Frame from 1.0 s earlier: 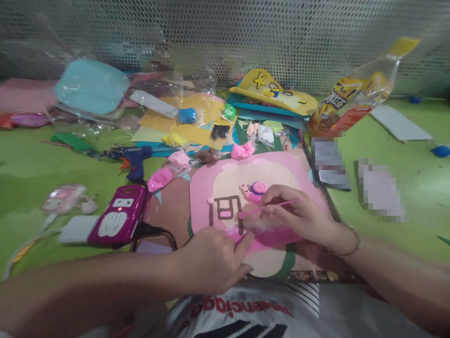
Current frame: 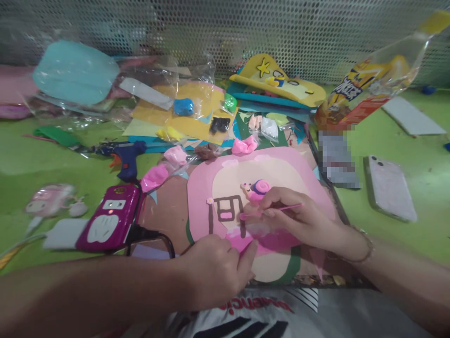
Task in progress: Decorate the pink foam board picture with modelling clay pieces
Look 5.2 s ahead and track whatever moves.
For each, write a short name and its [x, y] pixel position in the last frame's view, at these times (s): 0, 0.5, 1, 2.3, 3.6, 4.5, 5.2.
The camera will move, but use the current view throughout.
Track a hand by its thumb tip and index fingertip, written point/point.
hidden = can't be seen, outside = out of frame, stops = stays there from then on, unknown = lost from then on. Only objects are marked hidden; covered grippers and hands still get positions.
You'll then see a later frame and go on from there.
thin pink sculpting tool: [276, 209] [282, 208] [282, 242] [280, 219] [277, 226] [276, 210] [271, 207]
left hand: [249, 274]/[255, 243] [250, 273]/[254, 244] [251, 273]/[238, 273] [251, 274]/[248, 251] [252, 274]/[247, 254] [251, 274]/[253, 245] [249, 273]/[254, 244]
right hand: [266, 211]/[262, 212] [274, 206]/[267, 210] [271, 245]/[259, 245] [274, 222]/[263, 223] [273, 229]/[255, 229] [272, 208]/[267, 209] [267, 203]/[264, 205]

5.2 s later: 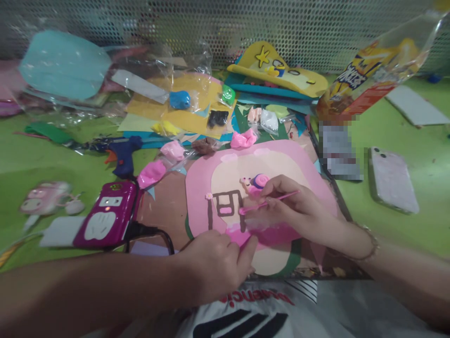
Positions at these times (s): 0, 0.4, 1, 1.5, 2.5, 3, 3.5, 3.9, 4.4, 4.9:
thin pink sculpting tool: [271, 201] [280, 197] [278, 197] [275, 197] stops
left hand: [249, 267]/[254, 238] [250, 268]/[254, 238] [250, 258]/[245, 220] [248, 254]/[241, 213] [247, 253]/[237, 215] [247, 253]/[238, 215] [248, 253]/[238, 216] [248, 253]/[238, 217] [248, 253]/[241, 222] [251, 266]/[252, 234]
right hand: [267, 197]/[264, 199] [275, 193]/[272, 194] [275, 194]/[278, 199] [271, 195]/[273, 200] [268, 192]/[270, 196] [267, 194]/[271, 198] [266, 194]/[268, 200] [265, 195]/[265, 201] [270, 193]/[263, 203] [267, 196]/[258, 205]

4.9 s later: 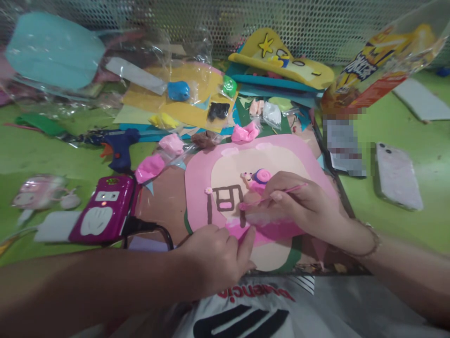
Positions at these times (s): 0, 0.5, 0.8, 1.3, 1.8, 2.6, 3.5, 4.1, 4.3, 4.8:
thin pink sculpting tool: [276, 194] [273, 195] [273, 196] [280, 195] [276, 200] [275, 200] [277, 200] [281, 199] [282, 204] [281, 213]
right hand: [269, 192]/[260, 201] [269, 191]/[262, 203] [269, 193]/[259, 203] [273, 192]/[268, 204] [267, 203]/[263, 208] [265, 204]/[262, 210] [270, 200]/[265, 207] [278, 201]/[269, 204] [278, 206]/[269, 206] [277, 217]/[263, 217]

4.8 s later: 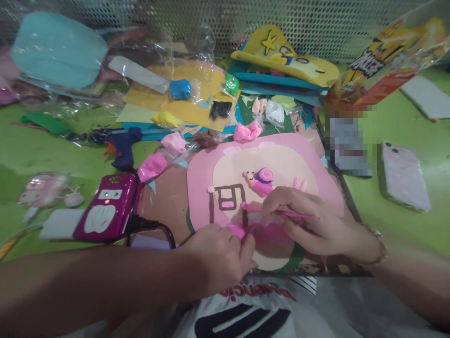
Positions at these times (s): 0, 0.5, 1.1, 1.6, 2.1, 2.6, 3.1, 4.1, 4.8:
thin pink sculpting tool: [285, 212] [283, 214] [283, 211] [281, 210] [280, 217] [270, 247] [266, 250] [267, 247] [278, 197]
left hand: [254, 264]/[250, 236] [253, 263]/[250, 236] [254, 264]/[249, 238] [254, 262]/[249, 237] [254, 262]/[247, 242] [241, 257]/[242, 253] [239, 256]/[238, 256] [241, 256]/[242, 251] [254, 262]/[253, 231]
right hand: [280, 216]/[266, 216] [279, 220]/[265, 219] [280, 216]/[265, 216] [275, 215]/[264, 211] [270, 220]/[257, 218] [267, 249]/[248, 241] [260, 253]/[244, 242] [263, 248]/[243, 240] [272, 199]/[263, 197]

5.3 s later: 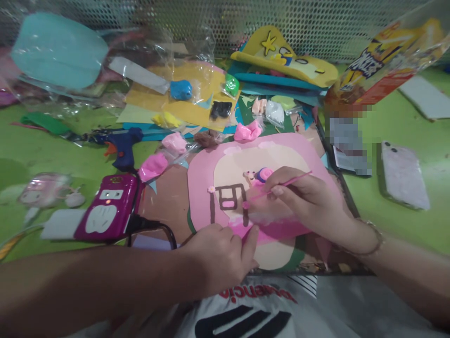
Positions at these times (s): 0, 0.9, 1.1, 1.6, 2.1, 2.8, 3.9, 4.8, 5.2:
thin pink sculpting tool: [281, 187] [274, 188] [274, 189] [274, 190] [281, 188] [278, 199] stops
right hand: [272, 187]/[267, 195] [273, 185]/[262, 195] [274, 185]/[262, 197] [273, 186]/[261, 196] [280, 185]/[263, 198] [267, 204]/[256, 206] [268, 207]/[254, 207] [267, 206]/[256, 206] [265, 208]/[253, 207]

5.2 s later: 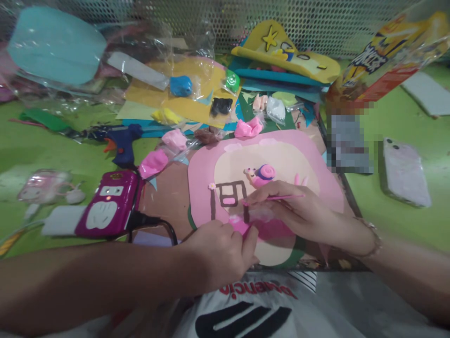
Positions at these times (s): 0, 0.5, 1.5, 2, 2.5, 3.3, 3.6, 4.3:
thin pink sculpting tool: [277, 197] [277, 197] [276, 195] [276, 196] [282, 192] [331, 180] [333, 164] [334, 124]
left hand: [255, 257]/[254, 227] [255, 257]/[254, 227] [254, 258]/[254, 228] [255, 259]/[254, 228] [254, 256]/[254, 226] [252, 257]/[256, 231] [262, 286]/[259, 267] [161, 162]/[149, 155]
right hand: [265, 204]/[253, 204] [266, 205]/[256, 205] [266, 203]/[254, 206] [267, 202]/[256, 207] [274, 198]/[265, 198] [323, 178]/[303, 187] [325, 159]/[306, 165] [319, 129]/[313, 141]

